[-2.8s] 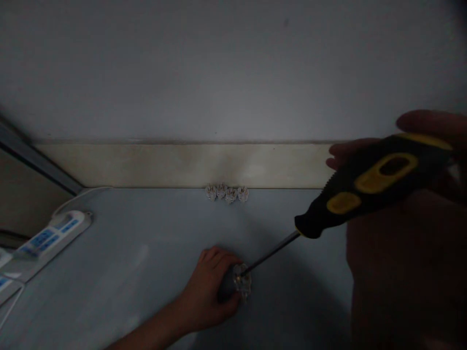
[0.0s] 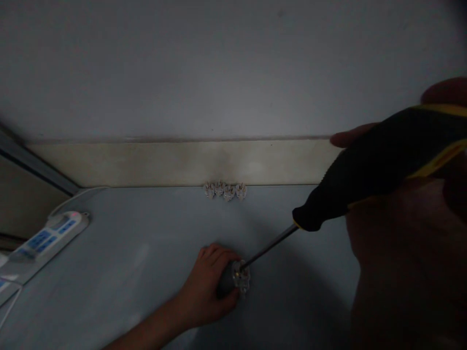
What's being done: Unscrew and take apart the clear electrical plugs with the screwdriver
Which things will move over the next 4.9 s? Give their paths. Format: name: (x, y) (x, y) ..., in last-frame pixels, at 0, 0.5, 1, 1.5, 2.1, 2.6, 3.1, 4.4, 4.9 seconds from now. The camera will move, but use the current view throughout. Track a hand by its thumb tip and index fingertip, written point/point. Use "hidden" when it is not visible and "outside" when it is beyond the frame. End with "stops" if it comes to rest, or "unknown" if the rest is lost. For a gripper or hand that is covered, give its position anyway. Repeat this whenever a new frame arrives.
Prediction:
black and yellow screwdriver: hidden hidden (322, 183) (270, 213) (255, 226) stops
white plug base: (241, 279) (241, 278) (241, 278) (241, 278) (241, 278) (237, 278) (236, 277) (249, 322) (249, 322)
small screw: hidden (229, 255) hidden hidden hidden (219, 241) stops
left hand: (231, 290)/(244, 263) (228, 268)/(232, 245) (219, 247)/(223, 248) (216, 244)/(223, 245) (218, 280)/(226, 259) (232, 298)/(241, 266) (232, 295)/(238, 266) (241, 302)/(246, 272) (239, 299)/(241, 265)

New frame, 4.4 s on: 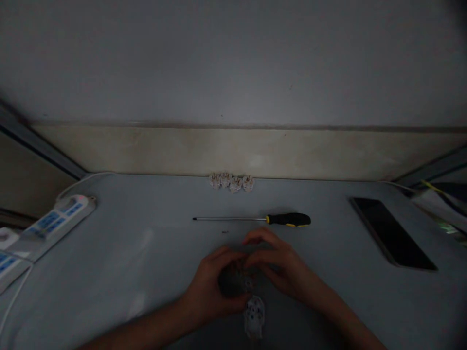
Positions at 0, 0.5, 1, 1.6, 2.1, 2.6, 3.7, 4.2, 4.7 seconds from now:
clear plug cover: (244, 277) (245, 274) (243, 265) (241, 263) (239, 261) (241, 265) (233, 256) stops
brass plug pin: hidden (253, 250) (247, 239) (247, 239) (247, 239) (247, 239) (247, 239) (247, 239) (246, 234)
brass plug pin: hidden hidden hidden (246, 250) (249, 241) (249, 243) (249, 243) (249, 243) (246, 239)
left hand: (246, 294)/(252, 265) (243, 291)/(247, 258) (239, 280)/(241, 251) (238, 277)/(239, 250) (237, 274)/(236, 247) (236, 277)/(238, 252) (226, 268)/(230, 243) stops
right hand: (255, 259)/(246, 269) (257, 243)/(254, 246) (251, 245)/(248, 246) (253, 246)/(249, 249) (255, 243)/(251, 244) (251, 260)/(249, 261) (254, 251)/(252, 250) (257, 259)/(258, 256) (253, 239)/(252, 237)

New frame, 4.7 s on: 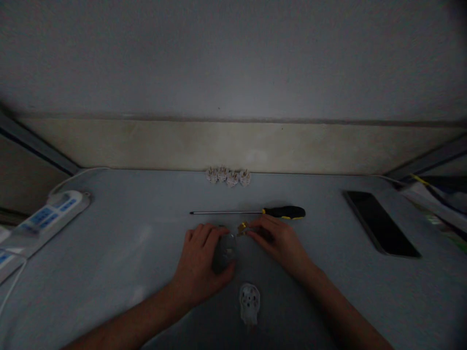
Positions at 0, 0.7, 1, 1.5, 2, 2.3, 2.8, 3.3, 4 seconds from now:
white plug base: (250, 303) (246, 271) stops
brass plug pin: (246, 247) (246, 247) (242, 232) (243, 232) (241, 234) (239, 239) (239, 239) hidden hidden
left hand: (226, 260)/(230, 235) (233, 266)/(234, 241) (221, 264)/(227, 233) (221, 256)/(225, 231) (226, 260)/(230, 231) (229, 263)/(234, 234) (229, 264)/(236, 236) (231, 260)/(233, 231) (231, 259)/(234, 228)
right hand: (249, 231)/(248, 229) (256, 227)/(253, 229) (254, 232)/(252, 232) (249, 235)/(244, 230) (251, 235)/(249, 236) (247, 239)/(243, 241) (243, 239)/(242, 241) (253, 226)/(246, 223) (251, 232)/(246, 231)

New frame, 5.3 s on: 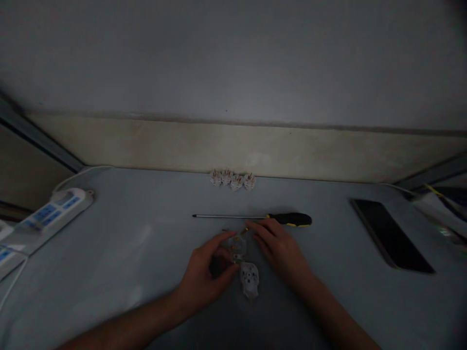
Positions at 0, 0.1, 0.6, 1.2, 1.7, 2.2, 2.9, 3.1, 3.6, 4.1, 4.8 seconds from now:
clear plug cover: (238, 249) (238, 249) (237, 249) (236, 252) (250, 268) (265, 240) (252, 257) (249, 259) (247, 262) (246, 261) (242, 258)
white plug base: (250, 279) (250, 279) (250, 279) (250, 279) (250, 283) (251, 288) (236, 259) (239, 262) (240, 263) (240, 262) (237, 258)
brass plug pin: (246, 229) (246, 229) (248, 244) hidden hidden hidden hidden hidden hidden hidden hidden
left hand: (236, 264)/(237, 234) (237, 264)/(237, 233) (236, 265)/(235, 234) (237, 266)/(236, 234) (252, 295)/(248, 253) (230, 289)/(265, 269) (241, 265)/(242, 244) (245, 267)/(239, 248) stops
right hand: (256, 234)/(247, 225) (254, 234)/(246, 226) (255, 247)/(253, 248) (257, 252)/(241, 247) (262, 290)/(240, 253) (276, 252)/(258, 225) (257, 272)/(251, 245) (251, 272)/(248, 248) (248, 274)/(246, 251) (247, 276)/(246, 254) (241, 272)/(237, 247)

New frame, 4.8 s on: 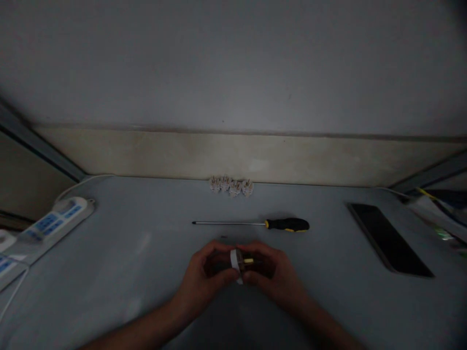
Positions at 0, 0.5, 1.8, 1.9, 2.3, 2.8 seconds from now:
clear plug cover: (241, 264) (240, 266) (244, 273) (243, 276) stops
white plug base: (236, 264) (232, 259) (246, 267) (244, 270) (242, 282) (242, 282)
left hand: (242, 273)/(237, 255) (237, 264)/(241, 248) (241, 269)/(247, 260) (241, 266)/(247, 264) (228, 256)/(237, 245) (226, 245)/(230, 250)
right hand: (240, 278)/(235, 253) (233, 281)/(237, 254) (239, 285)/(243, 290) (248, 285)/(257, 287) (290, 229)/(290, 239) (300, 239)/(294, 227)

